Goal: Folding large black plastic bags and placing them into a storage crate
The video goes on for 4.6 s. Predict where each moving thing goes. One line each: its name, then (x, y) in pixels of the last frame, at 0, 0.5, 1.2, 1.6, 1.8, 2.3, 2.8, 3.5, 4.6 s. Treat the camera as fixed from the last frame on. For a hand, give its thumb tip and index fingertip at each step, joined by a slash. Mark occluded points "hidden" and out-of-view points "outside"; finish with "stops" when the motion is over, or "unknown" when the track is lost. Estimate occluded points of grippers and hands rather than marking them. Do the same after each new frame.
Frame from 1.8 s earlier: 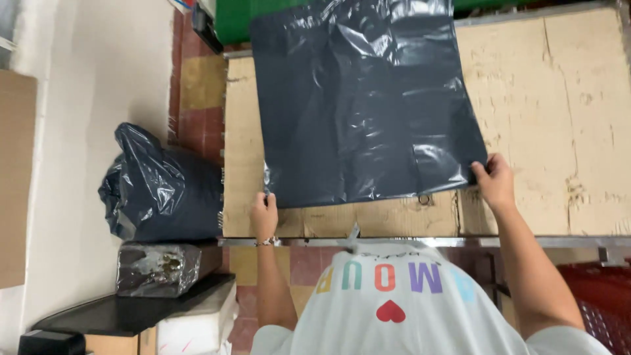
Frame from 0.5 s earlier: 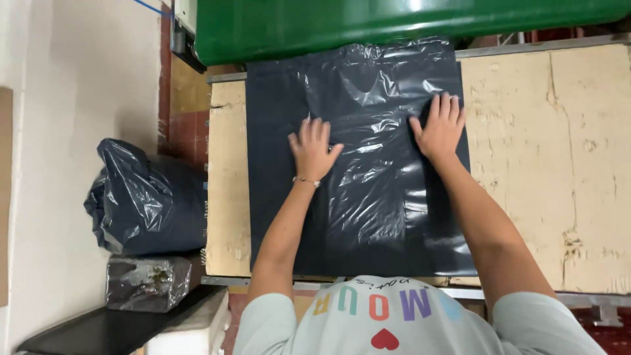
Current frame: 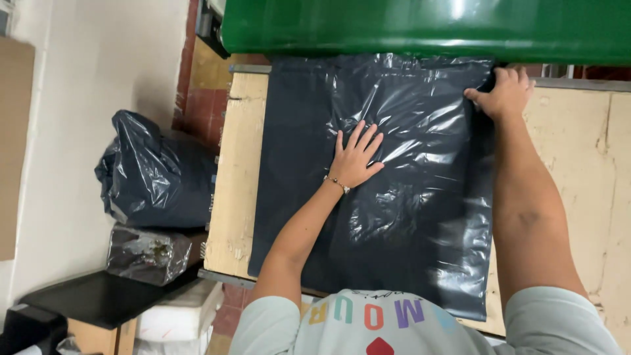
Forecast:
black plastic bag: (375, 182) (380, 173) (381, 213) (382, 215) (380, 215) (385, 210) (382, 223) (389, 230) (392, 267)
left hand: (383, 164)/(383, 135) (368, 156)/(368, 126) (244, 158)/(261, 133) (344, 149)/(339, 123) (303, 139)/(300, 122) (261, 160)/(259, 162) (276, 252)/(277, 251) (370, 224)/(359, 198) (366, 259)/(363, 260)
right hand: (466, 90)/(498, 68) (484, 95)/(496, 90) (503, 170)/(493, 168) (411, 173)/(414, 141) (460, 160)/(462, 137) (536, 176)/(535, 174) (461, 279)/(464, 275) (397, 228)/(418, 203) (373, 309)/(370, 298)

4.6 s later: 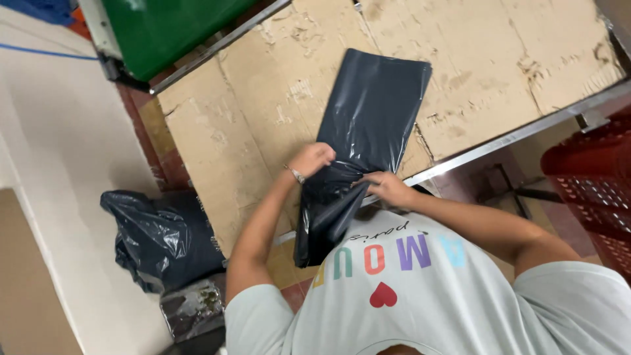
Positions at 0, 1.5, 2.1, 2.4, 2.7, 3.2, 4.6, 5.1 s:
black plastic bag: (357, 148) outside outside outside outside outside hidden hidden
left hand: (333, 156)/(334, 161) outside outside outside outside outside (349, 198)/(346, 195) (314, 166)/(313, 168)
right hand: (362, 189)/(357, 186) outside outside outside outside outside (396, 125)/(399, 104) (395, 127)/(396, 106)

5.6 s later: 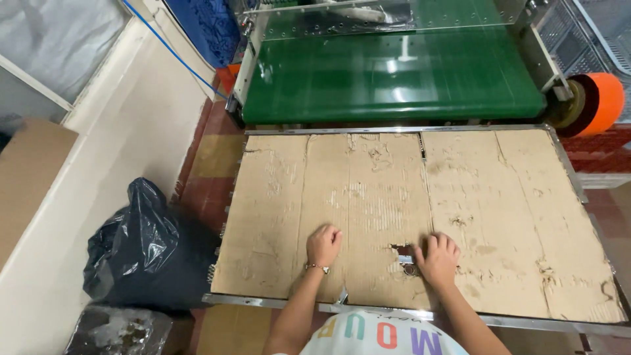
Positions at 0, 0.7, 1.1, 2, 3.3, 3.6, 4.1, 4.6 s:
black plastic bag: (357, 17) (357, 17) (357, 17) (357, 17) (357, 17) (357, 17) (348, 66) (320, 139)
left hand: (339, 232)/(336, 236) (338, 231)/(334, 234) (337, 231)/(333, 234) (336, 229)/(332, 235) (346, 126)/(349, 136) (339, 118)/(349, 126) (319, 129)/(323, 132) (280, 210)/(283, 201)
right hand: (414, 245)/(426, 237) (392, 224)/(400, 208) (392, 223)/(400, 207) (392, 221)/(400, 205) (391, 219)/(398, 203) (390, 218)/(397, 203) (390, 220)/(397, 204) (428, 210)/(440, 189)

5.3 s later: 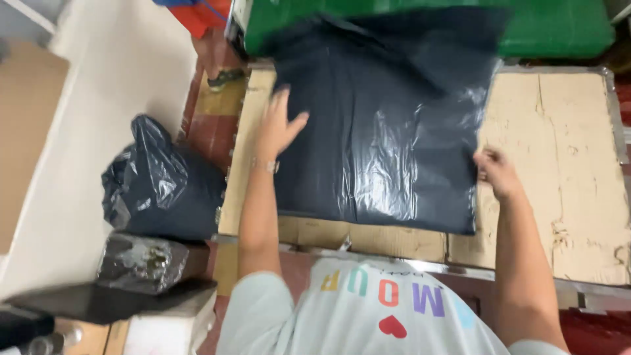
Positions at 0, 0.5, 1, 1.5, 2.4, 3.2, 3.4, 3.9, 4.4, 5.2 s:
black plastic bag: (380, 123) (377, 125) (372, 149) (371, 133) (380, 121) (383, 125) (377, 119) (369, 125) (368, 144) (365, 173)
left hand: (305, 114)/(285, 89) (265, 203)/(263, 213) (357, 237)/(352, 217) (358, 199)/(346, 172) (365, 139)/(362, 117) (338, 130)/(333, 111) (306, 132)/(305, 117) (316, 126)/(311, 112) (298, 115)/(303, 112) (293, 215)/(293, 218)
right hand: (478, 155)/(480, 150) (483, 214)/(495, 194) (401, 244)/(403, 224) (390, 201)/(394, 180) (428, 95)/(459, 80) (466, 115)/(482, 117) (467, 141)/(462, 142) (426, 127)/(421, 116) (453, 123)/(450, 115) (468, 231)/(469, 224)

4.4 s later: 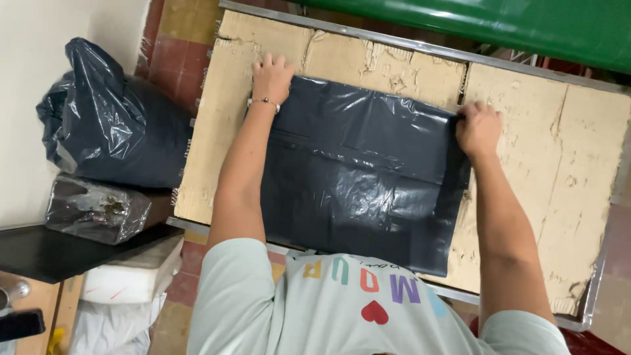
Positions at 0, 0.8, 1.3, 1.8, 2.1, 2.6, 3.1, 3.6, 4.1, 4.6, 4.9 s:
black plastic bag: (360, 176) (362, 190) (361, 194) (373, 187) (378, 189) (379, 190) (373, 228) (403, 209) (419, 229) outside outside
left hand: (282, 77)/(289, 73) (263, 205)/(262, 211) (339, 231)/(335, 197) (376, 185)/(380, 155) (338, 173)/(327, 136) (288, 216)/(288, 200) (337, 213)/(338, 206) (349, 183)/(338, 185) (396, 188)/(393, 180) outside outside
right hand: (463, 120)/(462, 110) (445, 240)/(449, 235) (368, 228)/(384, 196) (361, 172)/(383, 145) (401, 180)/(430, 154) (352, 225)/(364, 199) (345, 250)/(345, 245) (382, 247)/(382, 244) (396, 263)/(407, 255) outside outside

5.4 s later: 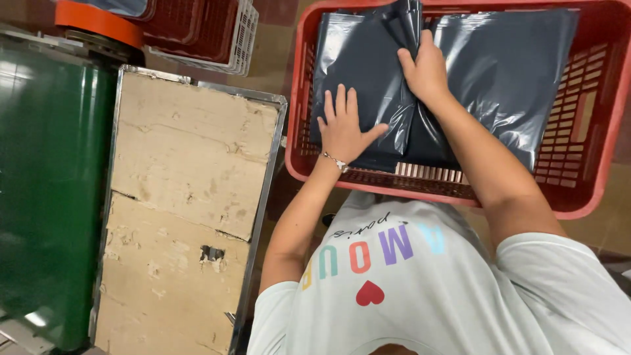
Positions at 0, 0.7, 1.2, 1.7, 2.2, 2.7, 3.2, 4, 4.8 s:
black plastic bag: (367, 87) (360, 90) (350, 111) (324, 160) hidden hidden hidden hidden hidden
left hand: (387, 127)/(351, 90) (400, 143)/(360, 104) (376, 155)/(355, 119) (244, 270)/(230, 262) (216, 324)/(212, 318) (175, 316)/(174, 316) (181, 316)/(181, 319) stops
right hand: (403, 49)/(417, 38) (336, 87)/(324, 63) (334, 83)/(323, 64) (210, 216)/(200, 213) (191, 242)/(182, 225) (199, 237)/(188, 222) stops

